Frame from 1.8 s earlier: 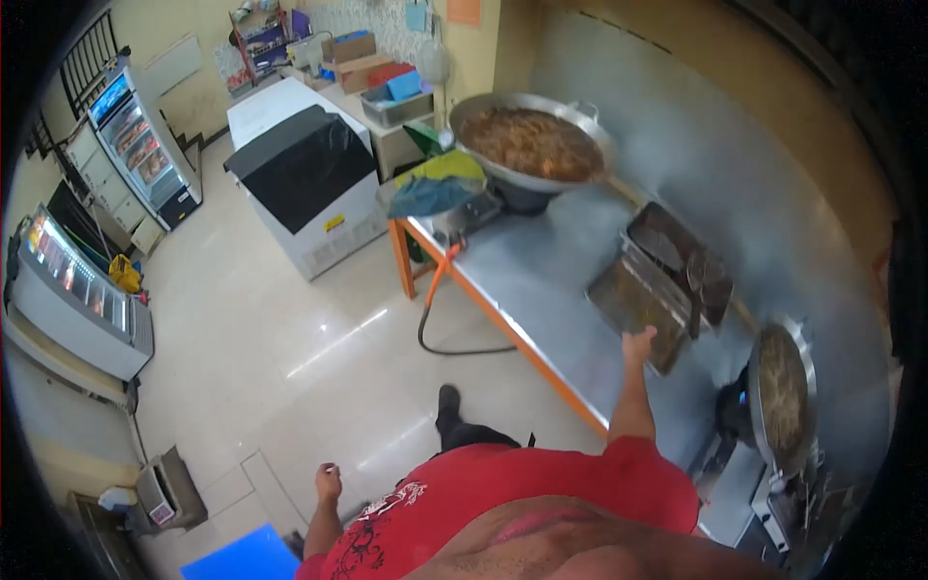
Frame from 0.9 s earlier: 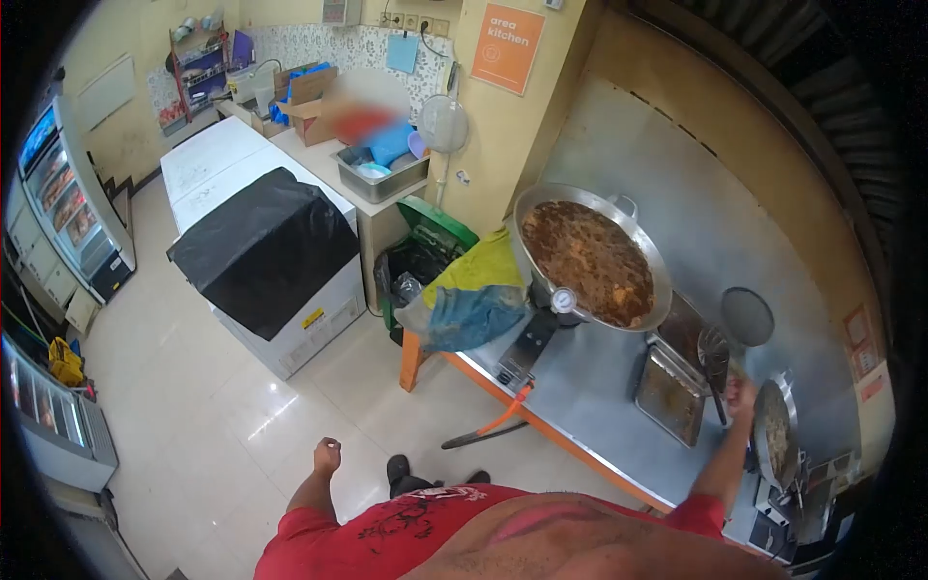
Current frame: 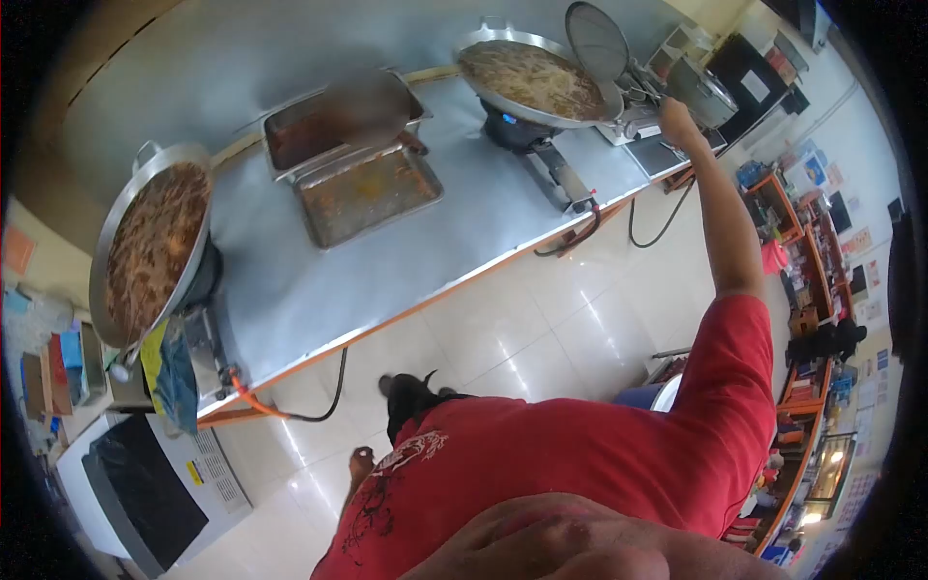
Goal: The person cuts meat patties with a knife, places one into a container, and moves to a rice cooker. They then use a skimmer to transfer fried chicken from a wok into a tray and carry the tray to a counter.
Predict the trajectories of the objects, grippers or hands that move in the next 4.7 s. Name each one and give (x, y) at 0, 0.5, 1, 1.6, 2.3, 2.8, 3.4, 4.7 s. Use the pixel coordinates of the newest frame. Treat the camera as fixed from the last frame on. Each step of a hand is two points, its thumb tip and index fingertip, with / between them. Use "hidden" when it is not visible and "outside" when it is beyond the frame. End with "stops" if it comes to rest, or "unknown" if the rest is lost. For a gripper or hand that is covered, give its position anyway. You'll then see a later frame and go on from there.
long-handled fine mesh skimmer: (597, 43) (600, 70) (586, 63) (618, 68) (628, 64) (644, 81) (599, 49) (613, 44)
left hand: (368, 449)/(369, 449) (438, 379)/(436, 380) (502, 348)/(500, 351) (567, 347)/(561, 349) (612, 364)/(608, 369) (612, 343)/(606, 348) (615, 326)/(613, 330) (637, 312)/(627, 319)
right hand: (660, 112)/(664, 114) (671, 95)/(667, 99) (652, 88)/(647, 94) (668, 85)/(663, 90) (675, 82)/(672, 82) (696, 107)/(687, 99) (646, 61)/(645, 63) (649, 52)/(646, 56)

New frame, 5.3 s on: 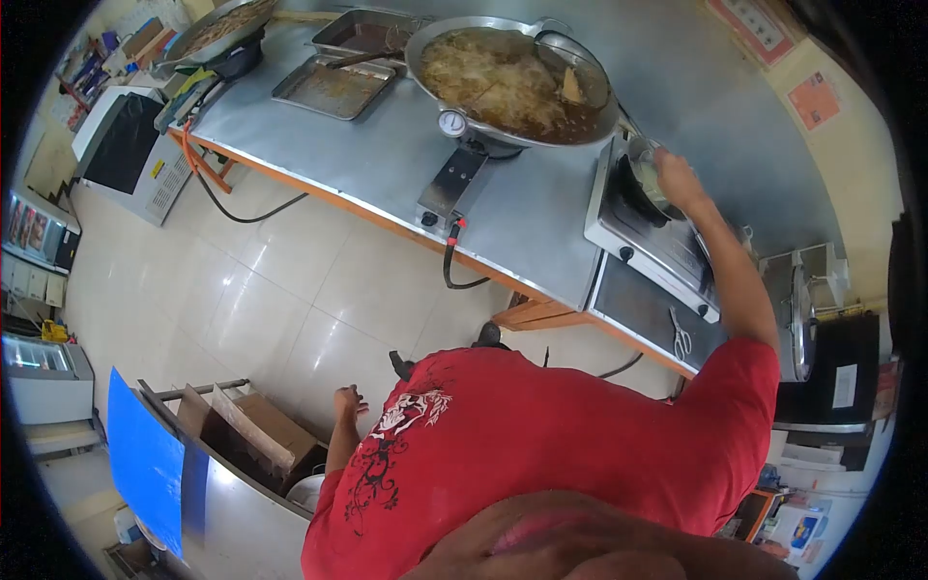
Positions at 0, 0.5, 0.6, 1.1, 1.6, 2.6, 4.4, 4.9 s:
long-handled fine mesh skimmer: (571, 70) (574, 71) (579, 69) (593, 45) (574, 67) (611, 56) hidden hidden
left hand: (355, 385)/(355, 388) (387, 309)/(389, 318) (399, 274)/(401, 283) (408, 300)/(412, 315) (444, 414)/(448, 426) (393, 393)/(394, 407) unknown
right hand: (661, 162)/(658, 158) (687, 186)/(682, 163) (692, 184)/(687, 163) (670, 119)/(665, 114) (649, 103)/(646, 110) (680, 120)/(677, 123) unknown

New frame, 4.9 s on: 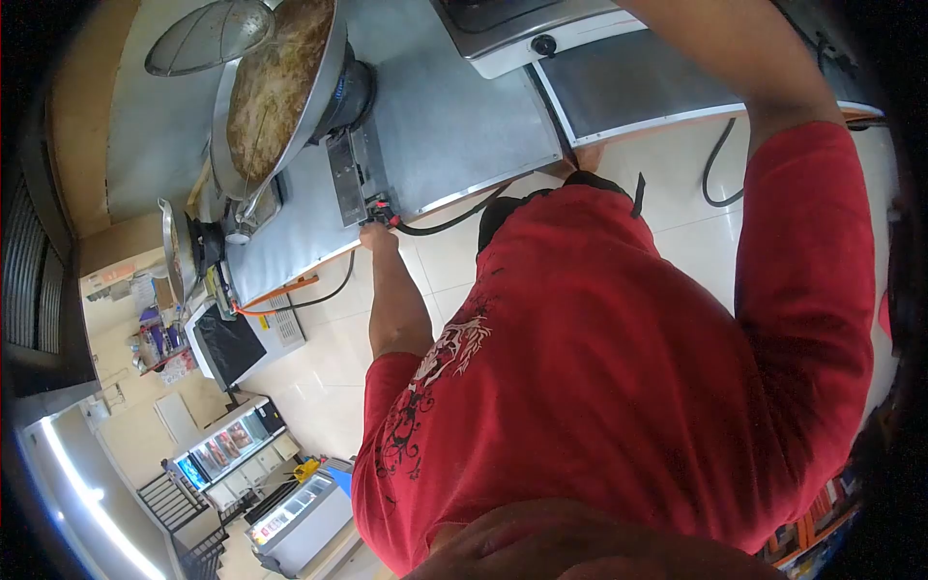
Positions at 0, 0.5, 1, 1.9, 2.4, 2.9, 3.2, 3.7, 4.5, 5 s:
long-handled fine mesh skimmer: hidden hidden (158, 111) (184, 226) (171, 227) (137, 257) (154, 268) (170, 284) (159, 279) (156, 281)

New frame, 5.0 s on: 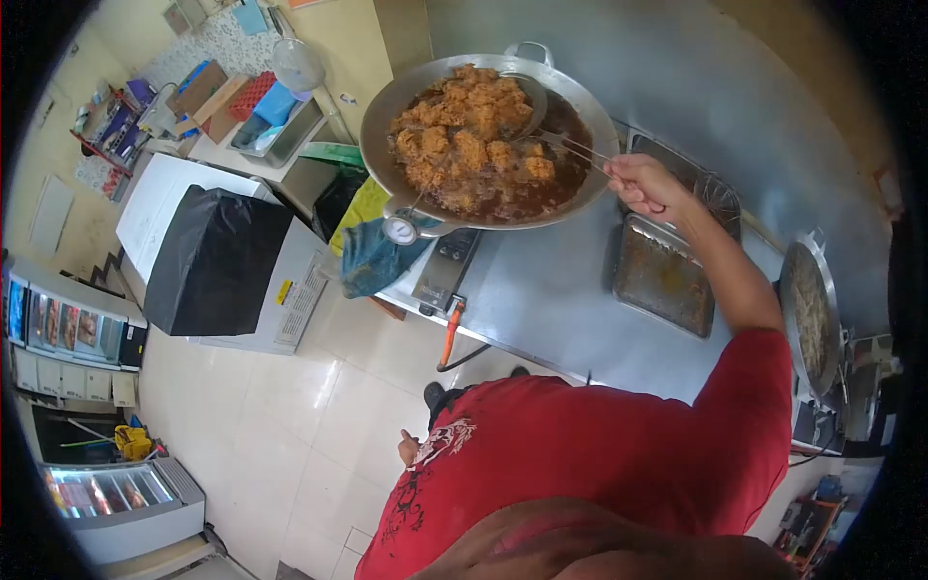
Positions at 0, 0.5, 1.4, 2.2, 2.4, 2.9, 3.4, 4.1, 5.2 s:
long-handled fine mesh skimmer: (508, 106) (505, 120) (499, 120) (535, 120) (528, 124) (515, 156) (701, 233) (676, 276) (689, 250)
left hand: (407, 426)/(420, 443) (335, 409)/(352, 424) (339, 390)/(350, 410) (345, 388)/(355, 411) (338, 380)/(349, 401) (351, 387)/(361, 407) (432, 403)/(439, 421) (427, 407)/(435, 424) (397, 392)/(406, 409)
right hand: (615, 167)/(615, 173) (610, 215)/(610, 224) (574, 211)/(574, 217) (628, 239)/(626, 245) (625, 262)/(623, 268) (654, 313)/(646, 311) (783, 381)/(775, 377) (767, 348)/(765, 337) (810, 285)/(810, 279)

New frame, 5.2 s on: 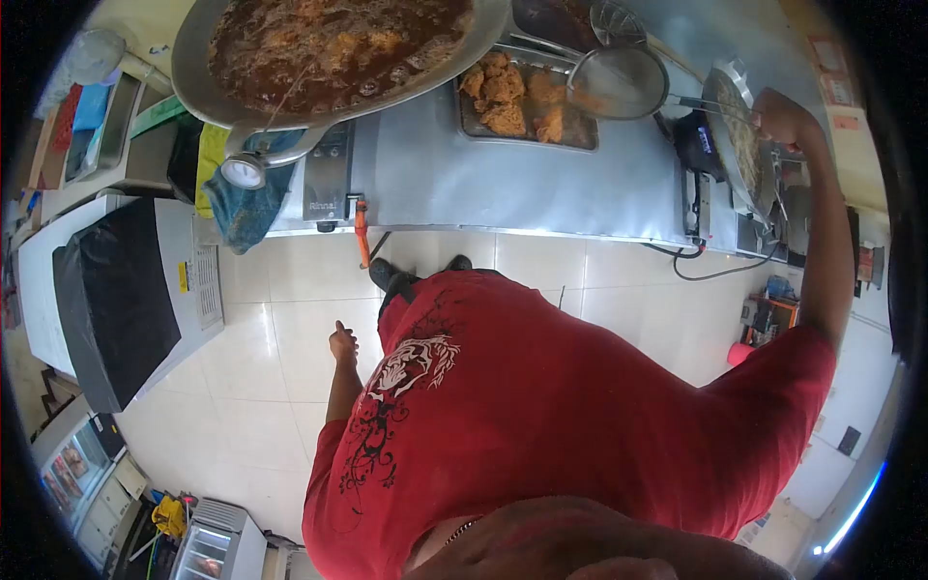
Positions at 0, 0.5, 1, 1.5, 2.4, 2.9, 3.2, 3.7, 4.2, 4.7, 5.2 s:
long-handled fine mesh skimmer: (618, 83) (601, 28) (666, 1) outside outside outside outside outside outside (637, 71) (607, 105)
left hand: (337, 319)/(353, 330) (356, 314)/(369, 322) (329, 346)/(344, 361) (234, 316)/(250, 327) (302, 338)/(320, 343) (310, 322)/(317, 332) (275, 304)/(289, 314) (272, 332)/(286, 346) (267, 333)/(284, 341) (368, 365)/(382, 375) (375, 359)/(390, 364)
right hand: (769, 132)/(768, 126) (701, 93)/(701, 89) (734, 110)/(736, 107) (622, 30)/(626, 7) (519, 31)/(526, 33) (571, 49)/(582, 60) (589, 63)/(588, 75) (621, 107)/(623, 92) (629, 159)/(626, 130) (764, 200)/(761, 178) (731, 142)/(739, 141)

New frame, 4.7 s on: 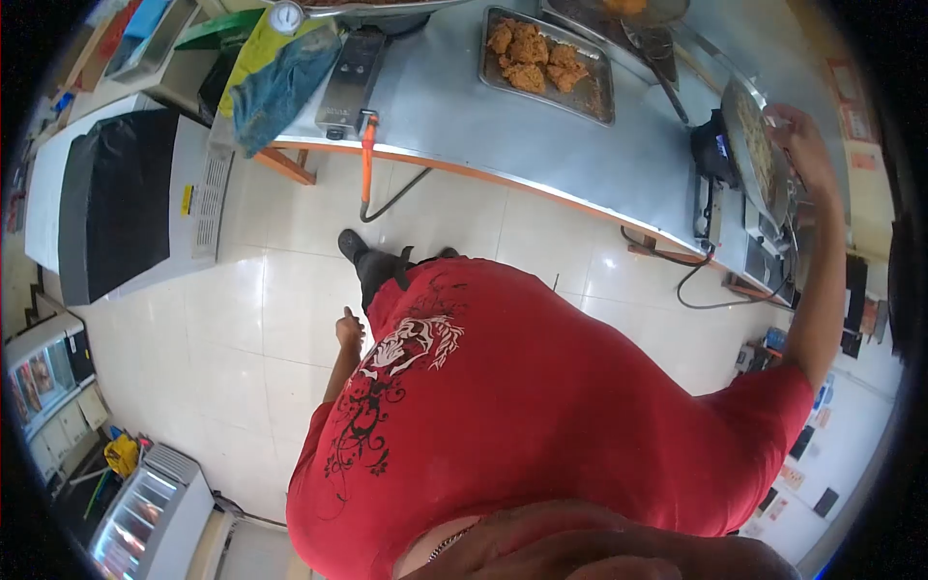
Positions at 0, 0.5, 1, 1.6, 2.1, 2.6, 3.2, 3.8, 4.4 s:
long-handled fine mesh skimmer: (641, 9) (620, 58) outside outside outside outside outside outside outside
left hand: (345, 304)/(358, 319) (353, 298)/(369, 309) (332, 292)/(347, 305) (305, 294)/(315, 312) (217, 198)/(227, 215) (254, 280)/(263, 297) (236, 265)/(252, 278) (301, 282)/(319, 294) (321, 306)/(332, 319)
right hand: (769, 130)/(765, 117) (738, 101)/(747, 102) (748, 64)/(751, 62) (755, 74)/(760, 66) outside outside outside outside outside

